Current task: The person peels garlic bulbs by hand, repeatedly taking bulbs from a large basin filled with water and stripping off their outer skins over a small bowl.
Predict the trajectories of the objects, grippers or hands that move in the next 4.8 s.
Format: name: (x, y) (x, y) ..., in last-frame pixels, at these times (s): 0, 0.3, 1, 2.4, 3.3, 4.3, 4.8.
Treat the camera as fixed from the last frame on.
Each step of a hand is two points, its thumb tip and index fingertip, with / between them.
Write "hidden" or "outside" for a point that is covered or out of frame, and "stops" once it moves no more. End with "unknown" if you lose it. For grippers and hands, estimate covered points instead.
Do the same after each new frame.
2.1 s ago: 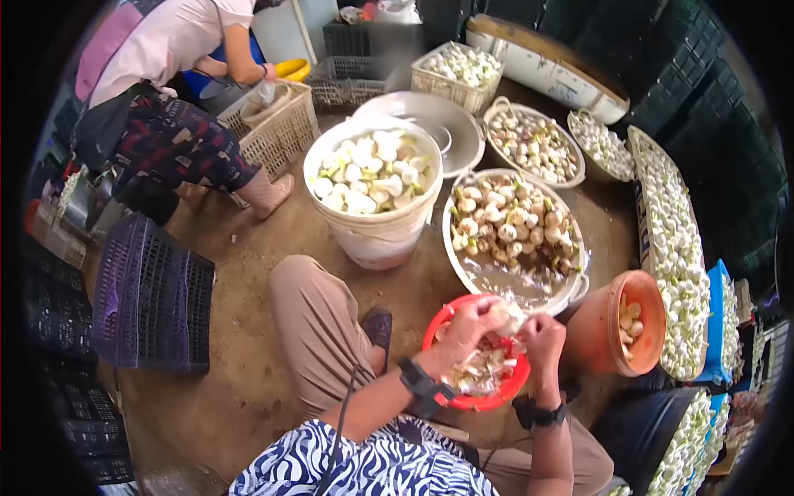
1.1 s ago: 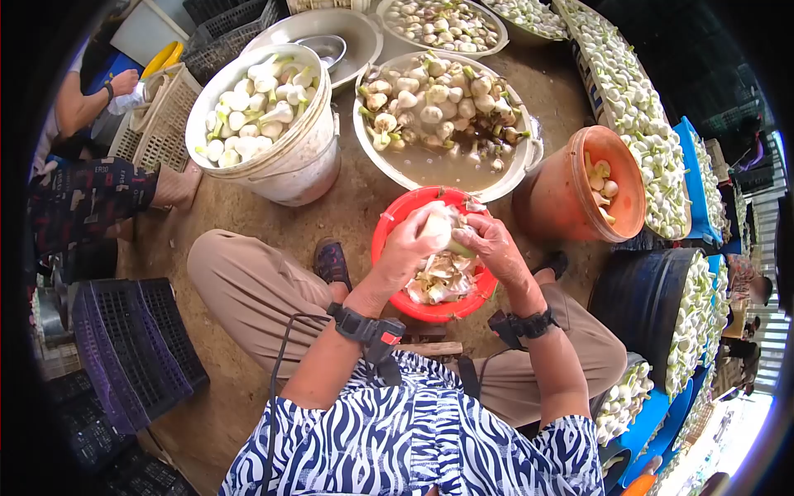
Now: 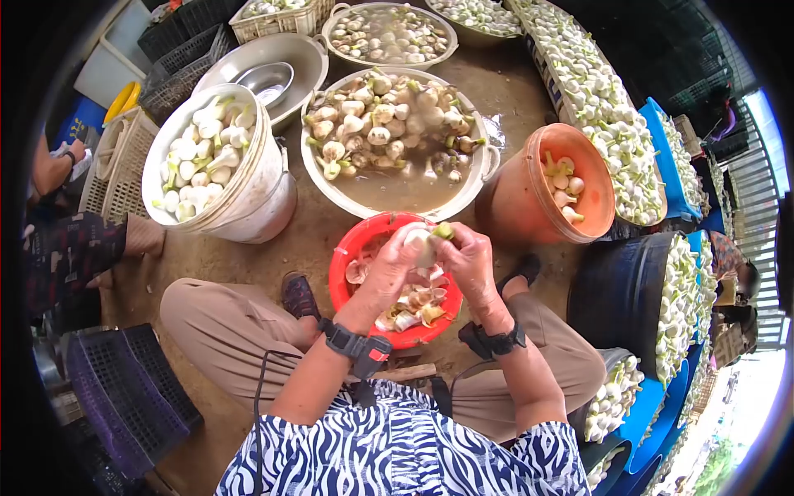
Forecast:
garlic bulb with green stem: (419, 246) (425, 258) (383, 258) hidden hidden hidden hidden
garlic bulb with green stem: hidden hidden hidden (422, 177) (390, 245) (386, 267) (388, 264)
left hand: (412, 229)/(430, 231) (409, 235)/(435, 244) (367, 236)/(392, 233) (403, 194)/(400, 182) (397, 249)/(387, 230) (381, 279)/(389, 244) (390, 261)/(396, 250)
right hand: (434, 237)/(433, 229) (440, 233)/(428, 231) (450, 227)/(436, 228) (426, 168)/(417, 173) (408, 246)/(412, 246) (404, 247)/(405, 245) (399, 257)/(400, 263)

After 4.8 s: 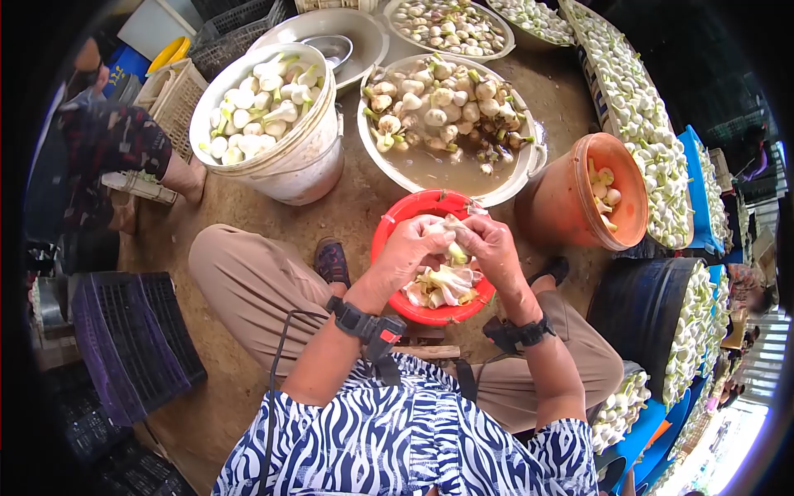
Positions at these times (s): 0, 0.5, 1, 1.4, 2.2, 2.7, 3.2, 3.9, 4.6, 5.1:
garlic bulb with green stem: (443, 232) (448, 242) (446, 227) (445, 224) (359, 158) hidden hidden hidden hidden hidden
small garlic bulb: hidden hidden hidden hidden hidden hidden (460, 177) (430, 227) (444, 241) (433, 230)
left hand: (446, 229)/(451, 221) (450, 235)/(461, 218) (439, 223)/(450, 230) (457, 222)/(457, 210) (334, 145)/(359, 154) (414, 150)/(418, 148) (455, 169)/(453, 164) (413, 210)/(441, 213) (451, 246)/(458, 215) (443, 241)/(442, 221)
right hand: (456, 226)/(455, 233) (466, 229)/(461, 233) (450, 242)/(457, 220) (469, 218)/(460, 214) (463, 196)/(453, 212) (478, 180)/(479, 172) (471, 170)/(464, 181) (476, 227)/(474, 215) (468, 232)/(467, 230) (459, 222)/(454, 229)

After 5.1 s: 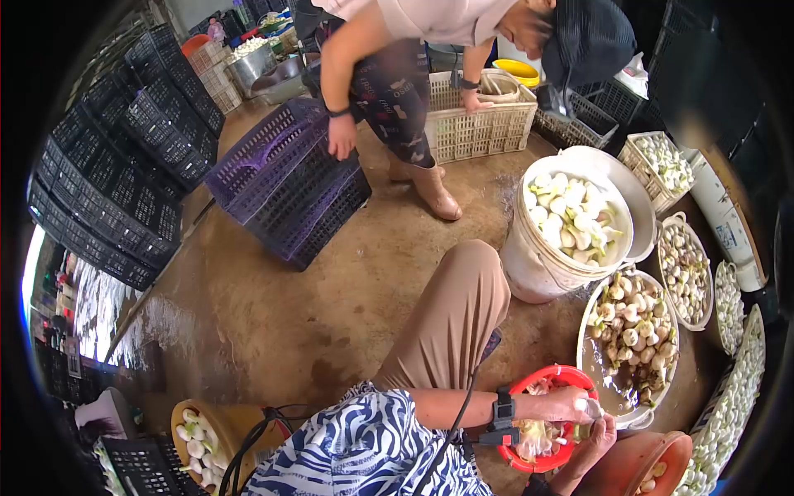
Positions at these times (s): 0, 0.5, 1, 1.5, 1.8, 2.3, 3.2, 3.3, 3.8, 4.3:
small garlic bulb: (586, 407) (582, 404) (674, 458) hidden hidden hidden hidden hidden hidden hidden
white garlic bulb: hidden hidden hidden (611, 376) (618, 394) (607, 412) (595, 408) (598, 410) (595, 412) (587, 413)
left hand: (585, 418)/(592, 407) (590, 405)/(589, 409) (571, 423)/(588, 418) (596, 397)/(601, 393) (618, 396)/(623, 385) (609, 415)/(615, 406) (600, 396)/(608, 399) (604, 398)/(610, 400) (603, 417)/(614, 406) (597, 414)/(603, 410)
right hand: (600, 417)/(594, 417) (582, 432)/(594, 422) (676, 457)/(678, 455) (608, 376)/(615, 374) (632, 393)/(615, 399) (613, 423)/(613, 419) (607, 431)/(615, 420) (598, 425)/(607, 415) (602, 419)/(602, 416) (606, 424)/(600, 422)

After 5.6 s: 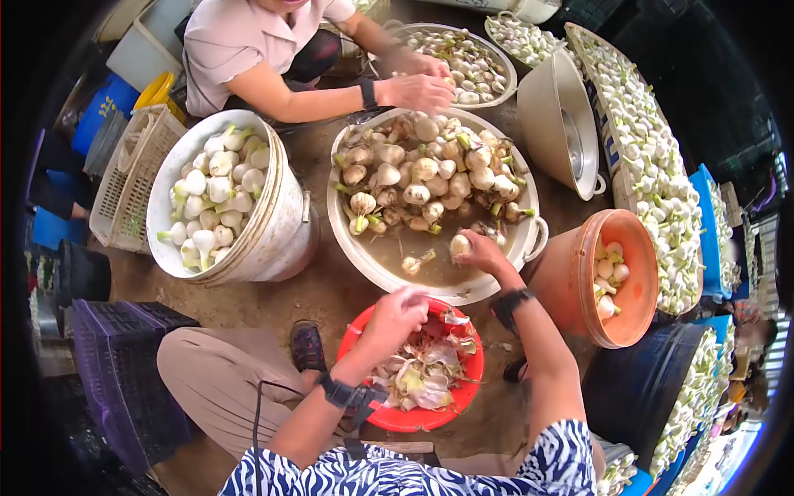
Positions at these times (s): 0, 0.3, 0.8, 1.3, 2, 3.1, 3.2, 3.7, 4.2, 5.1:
white garlic bulb: (460, 247) (440, 301) (418, 352) (404, 362) (396, 366) (382, 376) (384, 371) (407, 374) (400, 396) hidden
left hand: (425, 304)/(427, 291) (433, 300)/(440, 282) (419, 356)/(417, 333) (407, 363)/(403, 339) (397, 371)/(398, 339) (373, 381)/(399, 342) (378, 384)/(401, 341) (414, 379)/(417, 340) (403, 411)/(421, 372) (419, 371)/(435, 354)
right hand: (459, 254)/(457, 239) (451, 306)/(455, 274) (446, 356)/(444, 350) (433, 365)/(435, 369) (424, 371)/(420, 361) (405, 377)/(404, 368) (407, 375)/(407, 369) (422, 371)/(421, 365) (478, 345)/(471, 343) (531, 252)/(528, 237)

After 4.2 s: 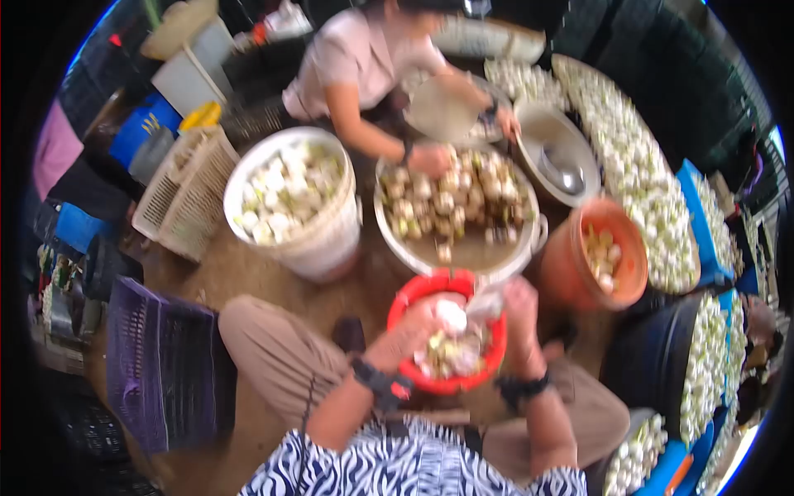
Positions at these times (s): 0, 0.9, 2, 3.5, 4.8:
white garlic bulb: hidden hidden (466, 286) (445, 314) hidden
left hand: (453, 323)/(463, 300) (456, 330)/(468, 317) (466, 290)/(467, 273) (445, 303)/(462, 294) (452, 254)/(447, 242)
right hand: (501, 285)/(496, 286) (532, 228)/(528, 218) (484, 286)/(483, 284) (493, 291)/(488, 293) (469, 233)/(462, 239)

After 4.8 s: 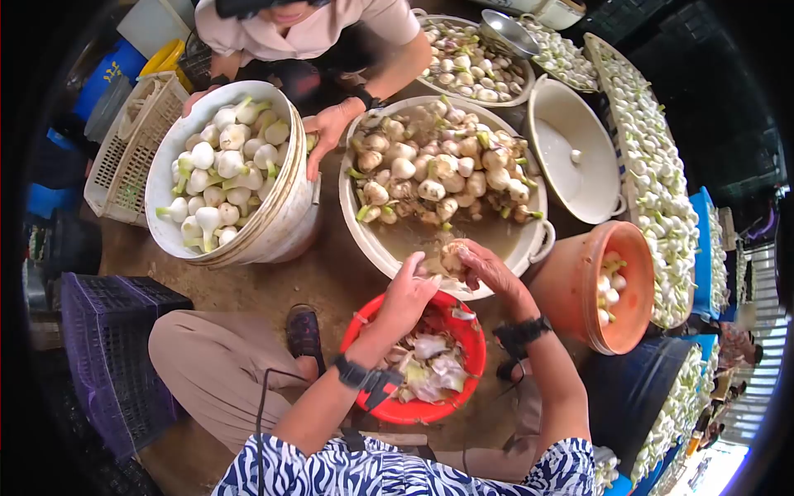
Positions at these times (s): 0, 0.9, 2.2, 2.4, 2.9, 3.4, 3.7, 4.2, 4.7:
large garlic bulb: (452, 258) (426, 372) (413, 382) (416, 383) (431, 381) (423, 394) (421, 398) (442, 378) (442, 390)
left hand: (432, 277)/(427, 255) (415, 373)/(423, 340) (418, 374)/(428, 377) (423, 400)/(439, 368) (423, 390)/(438, 361) (432, 408)/(448, 376) (419, 417)/(448, 365) (419, 367)/(423, 360) (417, 375)/(416, 372)
right hand: (460, 248)/(449, 250) (497, 333)/(497, 332) (432, 383)/(435, 383) (445, 368)/(447, 374) (479, 360)/(469, 357) (474, 374)/(460, 375) (524, 342)/(514, 339) (443, 398)/(445, 390) (459, 402)/(466, 400)

